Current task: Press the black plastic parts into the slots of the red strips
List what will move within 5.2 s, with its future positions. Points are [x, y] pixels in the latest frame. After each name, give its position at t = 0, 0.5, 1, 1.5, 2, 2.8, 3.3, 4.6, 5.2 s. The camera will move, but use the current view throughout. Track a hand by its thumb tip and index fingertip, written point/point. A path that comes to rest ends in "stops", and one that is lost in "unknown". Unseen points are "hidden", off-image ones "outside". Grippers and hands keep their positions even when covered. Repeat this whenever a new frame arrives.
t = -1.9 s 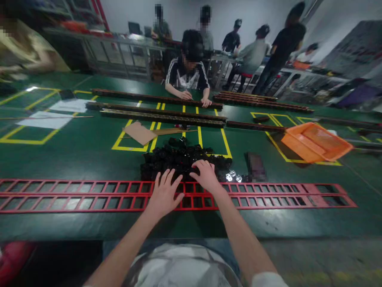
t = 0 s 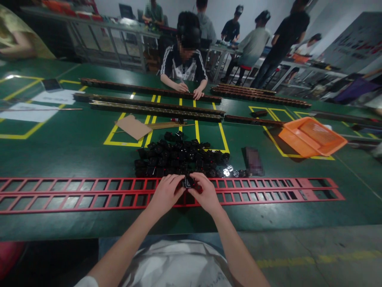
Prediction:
black plastic part: [188, 182] [183, 179] [183, 184] [198, 185] [197, 184] [198, 185] [199, 185] [196, 184] [196, 184]
left hand: [183, 186]/[186, 177] [178, 185]/[181, 171] [184, 190]/[185, 177] [194, 189]/[200, 180] [192, 188]/[199, 176] [191, 187]/[197, 179] [193, 187]/[198, 181] [180, 178]/[185, 170] [173, 170]/[175, 159]
right hand: [191, 189]/[189, 176] [199, 187]/[195, 178] [225, 176]/[223, 171] [205, 188]/[200, 180] [201, 189]/[197, 177] [203, 193]/[197, 179] [204, 193]/[197, 180] [200, 188]/[196, 179] [196, 188]/[193, 178]

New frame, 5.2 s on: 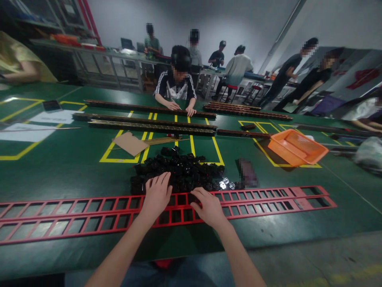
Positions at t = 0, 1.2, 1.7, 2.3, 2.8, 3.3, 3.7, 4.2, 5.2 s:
black plastic part: hidden [173, 189] [178, 194] [184, 200] [183, 199] [184, 200] [182, 199] stops
left hand: [170, 185]/[172, 173] [175, 186]/[176, 182] [183, 200]/[181, 186] [183, 205]/[187, 193] [183, 204]/[187, 193] [182, 204]/[186, 192] [175, 204]/[183, 193] [165, 195]/[168, 187] [167, 198]/[164, 193]
right hand: [193, 202]/[190, 192] [196, 200]/[193, 190] [209, 194]/[202, 192] [208, 195]/[201, 194] [208, 195]/[200, 194] [205, 195]/[199, 194] [182, 206]/[179, 192] [181, 204]/[179, 193] [180, 203]/[178, 194]

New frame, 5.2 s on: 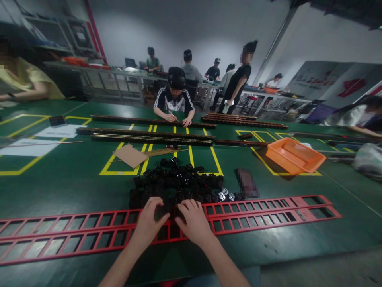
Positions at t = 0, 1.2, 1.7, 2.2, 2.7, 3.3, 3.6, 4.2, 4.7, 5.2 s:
black plastic part: [160, 212] [162, 209] [162, 207] [166, 215] [170, 213] [171, 213] [169, 211] stops
left hand: [165, 212]/[162, 207] [169, 211]/[167, 203] [164, 212]/[166, 197] [166, 219]/[172, 208] [170, 218]/[174, 208] [166, 216]/[174, 208] [162, 215]/[169, 203] [138, 205]/[133, 194] [138, 200]/[140, 190] [133, 196]/[141, 198]
right hand: [178, 218]/[176, 208] [188, 212]/[184, 208] [193, 208]/[188, 205] [199, 204]/[196, 202] [196, 205]/[192, 205] [179, 220]/[172, 210] [173, 219]/[168, 208] stops

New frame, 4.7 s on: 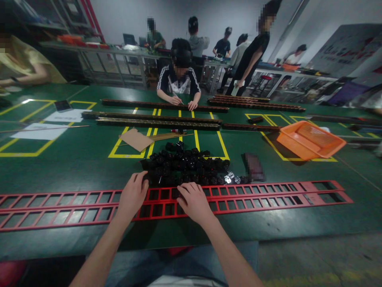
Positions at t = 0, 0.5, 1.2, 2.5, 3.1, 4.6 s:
black plastic part: [146, 179] [145, 185] [148, 192] [157, 185] [169, 190] [170, 191]
left hand: [147, 180]/[149, 171] [142, 176]/[149, 178] [143, 180]/[152, 185] [160, 187]/[160, 181] [171, 195]/[170, 182] [170, 194]/[175, 183]
right hand: [179, 198]/[176, 188] [179, 198]/[177, 187] [197, 195]/[195, 187] [203, 195]/[199, 187] [177, 196]/[175, 185] [175, 197]/[174, 185]

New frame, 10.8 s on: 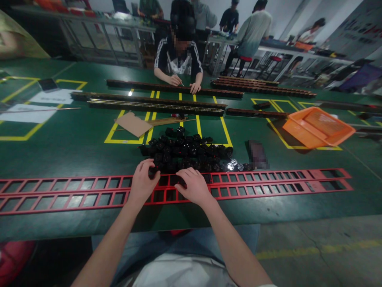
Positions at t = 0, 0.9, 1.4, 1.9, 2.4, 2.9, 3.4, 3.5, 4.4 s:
black plastic part: [153, 171] [155, 173] [158, 174] [158, 174] [163, 176] [168, 179] stops
left hand: [157, 170]/[155, 168] [163, 173]/[161, 165] [166, 176]/[163, 167] [165, 176]/[164, 167] [168, 179]/[167, 169] [172, 182]/[174, 172] [170, 185]/[177, 173] stops

